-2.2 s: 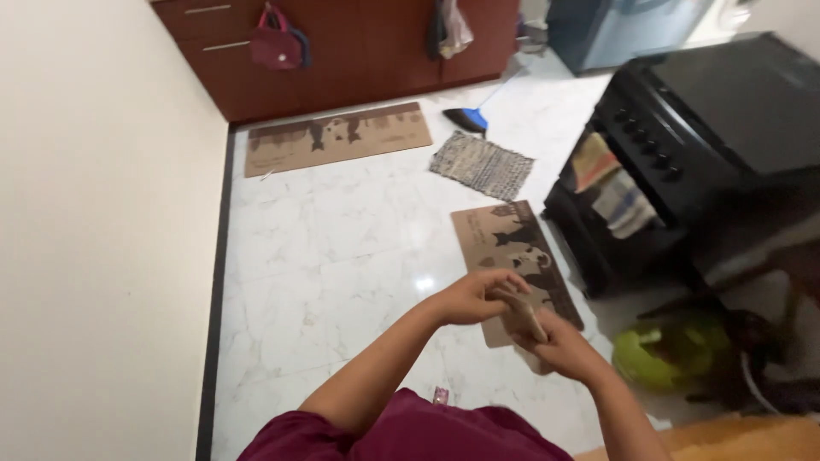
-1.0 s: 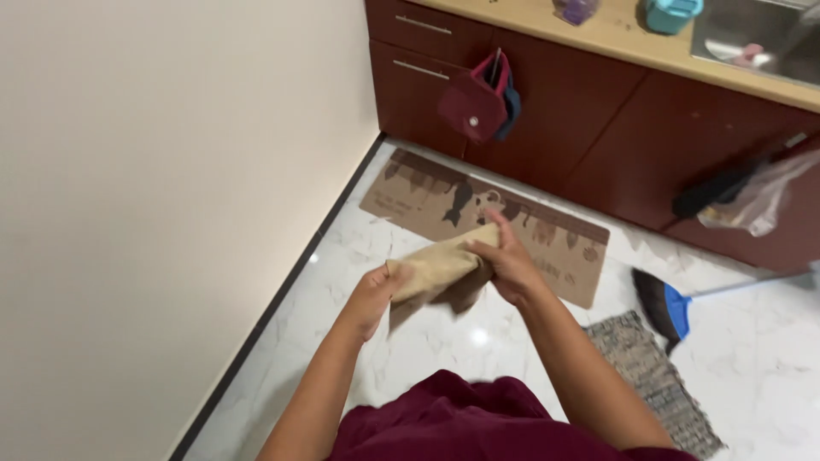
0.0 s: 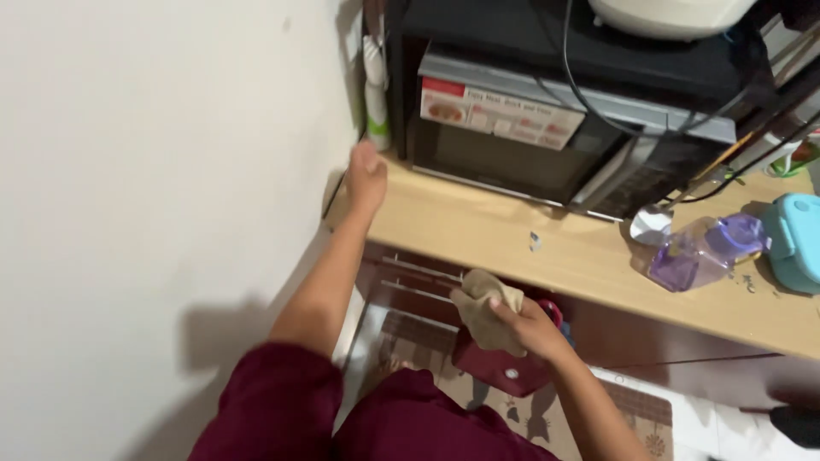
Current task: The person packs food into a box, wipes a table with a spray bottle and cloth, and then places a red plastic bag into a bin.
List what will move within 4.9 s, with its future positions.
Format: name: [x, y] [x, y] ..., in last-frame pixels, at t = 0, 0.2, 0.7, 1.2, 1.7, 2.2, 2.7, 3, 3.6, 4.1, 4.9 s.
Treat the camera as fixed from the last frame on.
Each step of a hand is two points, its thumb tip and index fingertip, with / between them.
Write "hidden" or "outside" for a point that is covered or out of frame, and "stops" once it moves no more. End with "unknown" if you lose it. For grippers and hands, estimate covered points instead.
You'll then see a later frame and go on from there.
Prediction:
beige cleaning cloth: [487, 310] [468, 271] [524, 327] outside hidden hidden hidden hidden hidden hidden hidden
white spray bottle with green label: [377, 102] [379, 96] [363, 180] outside outside hidden hidden hidden hidden hidden hidden
left hand: [383, 167]/[371, 150] [384, 112]/[363, 87] [399, 159]/[372, 132] outside unknown
right hand: [492, 303]/[483, 307] [475, 273]/[469, 285] [510, 353]/[510, 352] outside unknown

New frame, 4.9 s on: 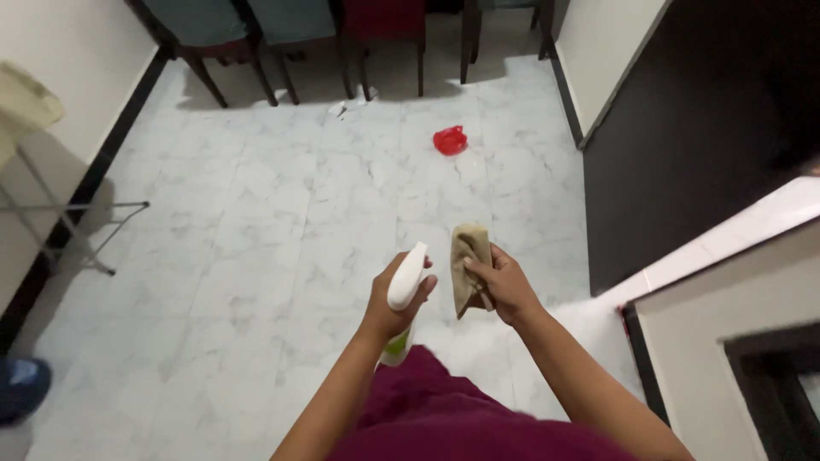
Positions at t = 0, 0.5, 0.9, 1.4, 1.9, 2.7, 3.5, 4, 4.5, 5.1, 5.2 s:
beige cleaning cloth: [470, 266] [552, 128] [597, 52] outside outside outside outside outside outside outside outside
white spray bottle with green label: [401, 307] [456, 75] outside outside outside outside outside outside outside outside outside
left hand: [434, 279]/[427, 259] [479, 54]/[474, 50] outside outside outside outside outside outside outside outside outside
right hand: [467, 260]/[464, 245] [559, 105]/[544, 117] [606, 35]/[598, 38] outside outside outside outside outside outside outside outside

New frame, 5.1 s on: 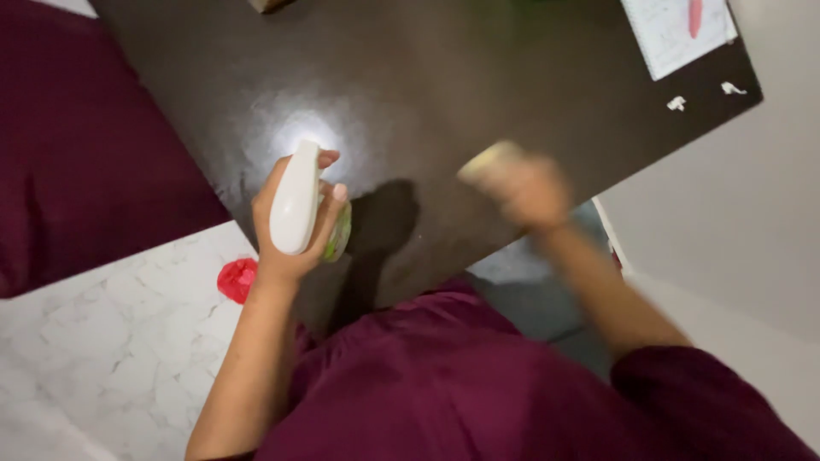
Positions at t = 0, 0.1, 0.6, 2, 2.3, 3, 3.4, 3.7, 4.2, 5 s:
beige cleaning cloth: [492, 168] [642, 119] [571, 159] outside [335, 103] [297, 289] [216, 155] [291, 115] outside outside
white spray bottle with green label: [307, 211] [315, 209] [379, 201] [248, 290] [245, 285] [87, 377] outside outside outside outside
left hand: [340, 186]/[323, 157] [350, 186]/[333, 156] [413, 187]/[406, 155] [271, 264]/[248, 243] [262, 258]/[239, 238] [98, 350]/[74, 334] outside outside outside outside
right hand: [483, 143]/[481, 135] [565, 68]/[566, 59] [566, 170]/[564, 166] outside [357, 129]/[350, 100] [320, 293]/[298, 300] [227, 181]/[208, 162] [298, 131]/[303, 107] outside outside

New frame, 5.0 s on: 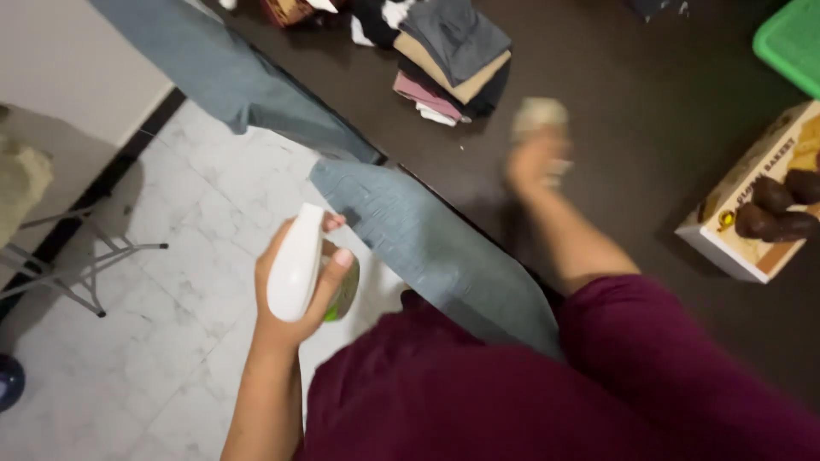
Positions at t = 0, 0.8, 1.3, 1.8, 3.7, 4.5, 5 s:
beige cleaning cloth: [541, 128] [629, 115] [722, 326] [634, 234] [818, 73] [768, 13] outside
white spray bottle with green label: [310, 271] [385, 92] [469, 129] [589, 193] [725, 148] [709, 88] [713, 69]
green mesh food cover: [792, 45] [792, 45] hidden hidden outside outside outside
left hand: [346, 253]/[332, 221] [429, 101]/[429, 49] [497, 149]/[510, 111] [620, 216]/[636, 178] [752, 174]/[793, 137] [747, 107]/[773, 70] [750, 95]/[793, 45]
right hand: [526, 139]/[524, 118] [617, 150]/[620, 134] [681, 295]/[683, 290] [625, 255]/[619, 239] outside outside outside

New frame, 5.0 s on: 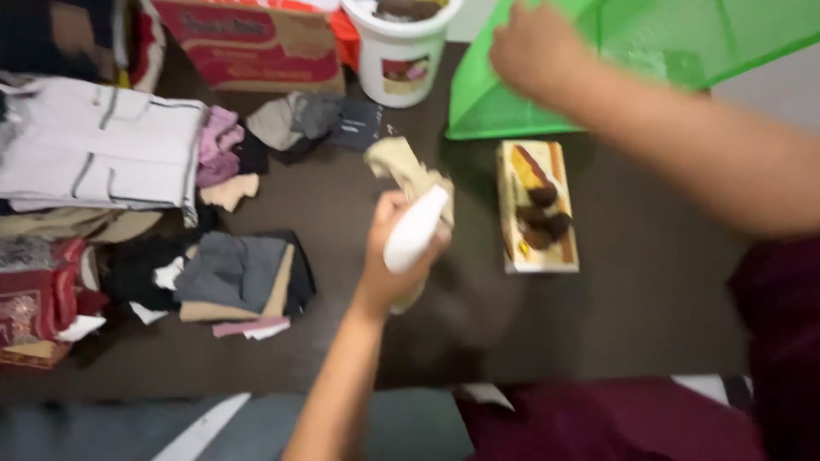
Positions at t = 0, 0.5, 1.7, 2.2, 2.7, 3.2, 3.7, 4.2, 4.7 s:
beige cleaning cloth: [407, 173] [402, 244] [330, 247] [315, 254] outside outside outside outside outside
white spray bottle with green label: [413, 241] [408, 324] [366, 310] [357, 311] outside outside outside outside outside
green mesh food cover: [628, 58] [643, 228] [564, 213] [564, 213] [564, 213] hidden hidden hidden hidden
dark overripe banana: [407, 9] hidden [398, 7] [414, 70] [231, 340] outside outside outside outside
left hand: [447, 240]/[442, 203] [445, 296]/[434, 270] [390, 294]/[366, 266] [380, 295]/[352, 265] outside outside outside outside outside
right hand: [516, 66]/[518, 61] [465, 249]/[473, 240] [411, 25]/outside [408, 70]/[409, 70] [247, 360]/[229, 320] outside outside outside outside

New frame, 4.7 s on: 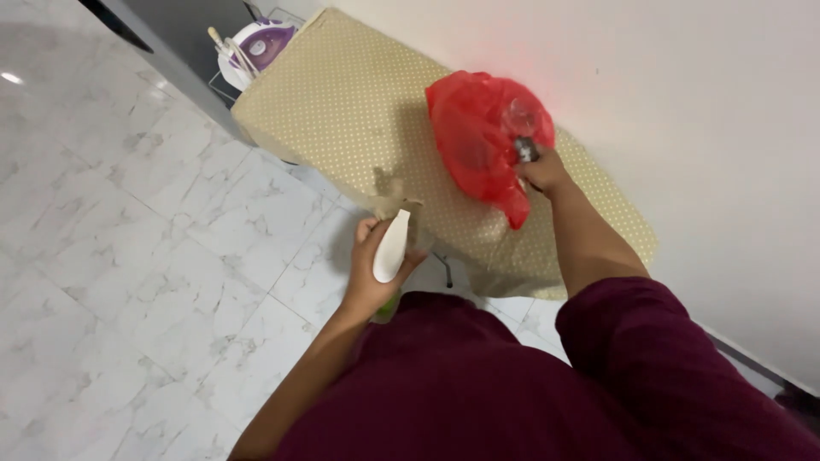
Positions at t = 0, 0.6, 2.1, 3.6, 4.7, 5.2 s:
beige cleaning cloth: [395, 205] [399, 173] [7, 328] outside outside outside
white spray bottle with green label: [388, 265] [436, 219] [93, 355] outside outside outside
dark overripe banana: [525, 155] [548, 85] [137, 268] outside outside outside
red plastic bag with handles: [487, 138] [475, 140] [130, 324] outside outside outside
left hand: [425, 255]/[405, 220] [459, 200]/[413, 176] [110, 313]/[33, 315] outside outside outside
right hand: [512, 165]/[517, 147] [528, 98]/[527, 84] [139, 303]/[128, 286] outside outside outside

